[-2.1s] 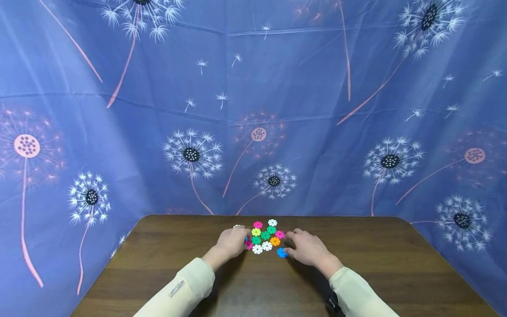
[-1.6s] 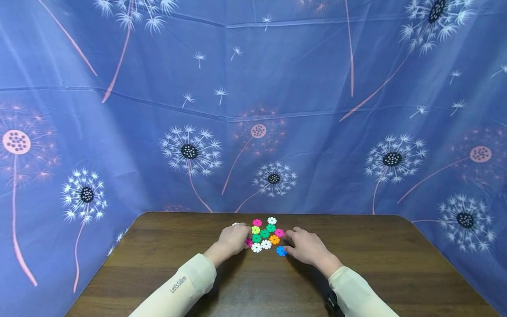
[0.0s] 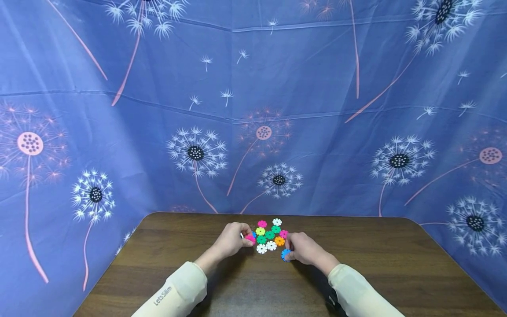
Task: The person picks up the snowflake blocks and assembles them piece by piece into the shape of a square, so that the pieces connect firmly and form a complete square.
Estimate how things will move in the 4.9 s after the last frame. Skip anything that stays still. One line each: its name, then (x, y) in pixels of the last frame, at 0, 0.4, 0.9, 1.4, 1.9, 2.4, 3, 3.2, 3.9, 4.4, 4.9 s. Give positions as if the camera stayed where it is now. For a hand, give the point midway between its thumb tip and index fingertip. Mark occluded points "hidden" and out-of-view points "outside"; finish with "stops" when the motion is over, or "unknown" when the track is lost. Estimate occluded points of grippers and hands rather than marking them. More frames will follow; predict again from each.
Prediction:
pink snowflake block: (250, 239) (253, 238) (263, 239) (267, 243) (268, 246) (269, 248) (264, 249) (255, 249) (257, 251) (259, 248) (260, 247)
blue snowflake block: (285, 254) (283, 254) (279, 247) (277, 246) (277, 251) (277, 253) (270, 251) (263, 251) (264, 253) (266, 251) (266, 249)
pink snowflake block: (284, 233) (284, 233) (284, 233) (284, 233) (284, 233) (284, 233) (284, 233) (284, 233) (286, 236) (294, 242) (282, 249)
left hand: (256, 246) (258, 245) (269, 245) (273, 246) (274, 249) (274, 252) (269, 253) (261, 252) (262, 255) (264, 253) (265, 252)
right hand: (292, 258) (288, 256) (283, 249) (280, 247) (280, 251) (281, 254) (284, 249) (296, 241) (292, 239) (298, 247) (286, 254)

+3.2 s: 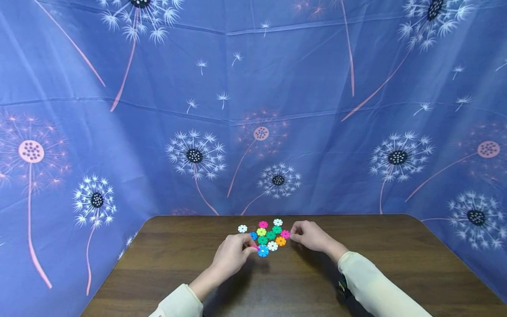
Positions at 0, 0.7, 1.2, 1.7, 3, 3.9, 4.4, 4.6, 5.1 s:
pink snowflake block: (285, 234) (286, 236) (294, 242) (282, 249) (279, 248) (272, 251) (262, 251) stops
left hand: (262, 253) (262, 255) (264, 253) (266, 252) (268, 252) (275, 254) (265, 252) stops
right hand: (296, 241) (293, 239) (299, 246) (287, 253) (282, 255) (277, 256) (282, 248) (278, 249) (280, 254)

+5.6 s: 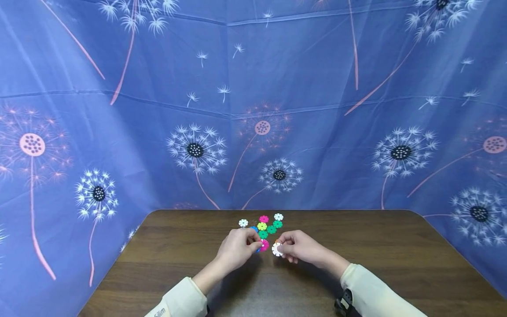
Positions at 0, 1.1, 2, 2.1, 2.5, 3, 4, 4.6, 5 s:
pink snowflake block: hidden hidden (257, 264) (264, 266) (268, 281) (266, 279) (264, 280) (267, 279) (268, 278)
blue snowflake block: (258, 250) (263, 249) (267, 256) (270, 257) (270, 269) (266, 265) stops
pink snowflake block: (264, 246) (268, 244) (270, 247) (272, 249) (270, 259) (265, 254) stops
white snowflake block: (277, 249) (276, 242) (275, 242) (277, 243) (274, 252) (269, 248) stops
orange snowflake block: hidden hidden hidden hidden hidden (280, 244) (283, 255) (280, 249) (276, 247)
left hand: (267, 247) (271, 246) (275, 250) (275, 247) (277, 254) (271, 254) stops
right hand: (282, 253) (281, 245) (278, 242) (278, 241) (272, 246) (286, 243) (288, 258) (283, 253) (280, 253)

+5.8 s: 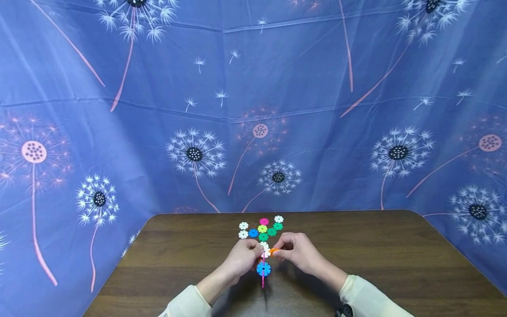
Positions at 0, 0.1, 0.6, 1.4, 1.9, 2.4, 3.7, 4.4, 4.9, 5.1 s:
pink snowflake block: (263, 282) (263, 282) (269, 291) (264, 290) (261, 289) (261, 289) (268, 287) (271, 290) (269, 290) (263, 289)
white snowflake block: (266, 252) (267, 252) (266, 261) (257, 261) (254, 262) (254, 262) (261, 257) (262, 259) (262, 260) hidden
orange snowflake block: (274, 251) (273, 251) (271, 256) (266, 256) (265, 255) (264, 256) (270, 250) stops
white snowflake block: (264, 245) (264, 245) (264, 245) (264, 245) (264, 245) (275, 256) (279, 246) (279, 249) (277, 250) (274, 250)
right hand: (277, 256) (276, 258) (275, 261) (274, 258) (267, 248) (280, 260) (284, 250) (283, 250) (281, 252) (279, 253)

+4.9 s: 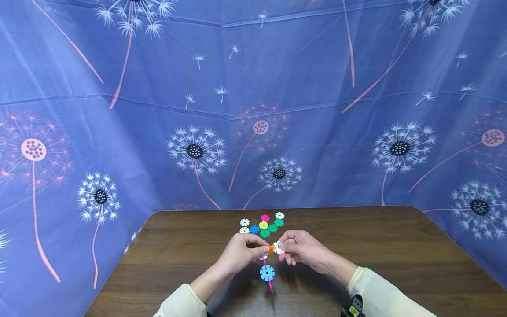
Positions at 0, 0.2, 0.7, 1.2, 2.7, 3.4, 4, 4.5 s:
pink snowflake block: (270, 286) (265, 285) (249, 284) (248, 285) (250, 285) (249, 285) (247, 283) (251, 287)
blue snowflake block: (267, 273) (263, 272) (249, 270) (248, 272) (249, 272) (249, 272) (248, 270) (250, 273)
pink snowflake block: (265, 262) (261, 262) (247, 261) (247, 262) (249, 263) (250, 264) hidden hidden
orange snowflake block: (271, 249) (269, 247) (258, 246) (257, 248) (259, 247) stops
white snowflake block: (278, 247) (276, 247) (265, 248) (265, 248) (267, 249) (268, 252) stops
green snowflake block: (273, 228) (273, 228) (273, 228) (273, 228) (281, 251) (278, 252) stops
right hand: (282, 249) (280, 249) (284, 243) (279, 230) (285, 252) (282, 255) stops

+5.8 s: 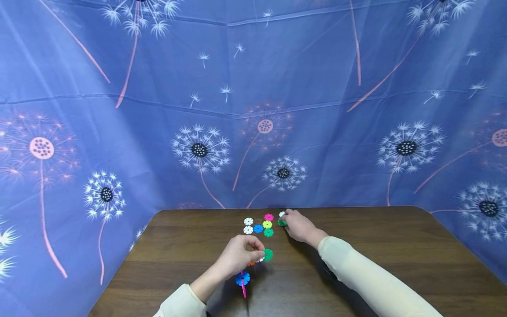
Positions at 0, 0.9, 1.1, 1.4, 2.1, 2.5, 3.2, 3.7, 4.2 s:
pink snowflake block: (244, 291) (245, 291) (245, 291) (246, 292) (247, 294) (247, 294) (245, 289) (245, 290) (284, 315)
blue snowflake block: (242, 278) (243, 278) (244, 279) (244, 280) (246, 281) (246, 281) (247, 279) (247, 278) (275, 305)
orange snowflake block: (251, 263) (251, 263) (251, 263) (252, 264) (254, 265) (254, 265) hidden hidden (264, 278)
white snowflake block: (261, 259) (260, 259) (260, 259) (261, 260) (263, 260) (264, 260) (265, 258) (266, 257) (269, 269)
green snowflake block: (282, 223) (294, 247) (296, 249) (298, 254) (285, 256) (283, 255) (282, 255) stops
left hand: (269, 257) (269, 257) (269, 257) (270, 258) (272, 259) (273, 258) (275, 255) (275, 254) (279, 251)
right hand: (288, 228) (298, 251) (300, 253) (303, 260) (288, 257) (286, 256) (285, 255) (283, 253) (278, 249)

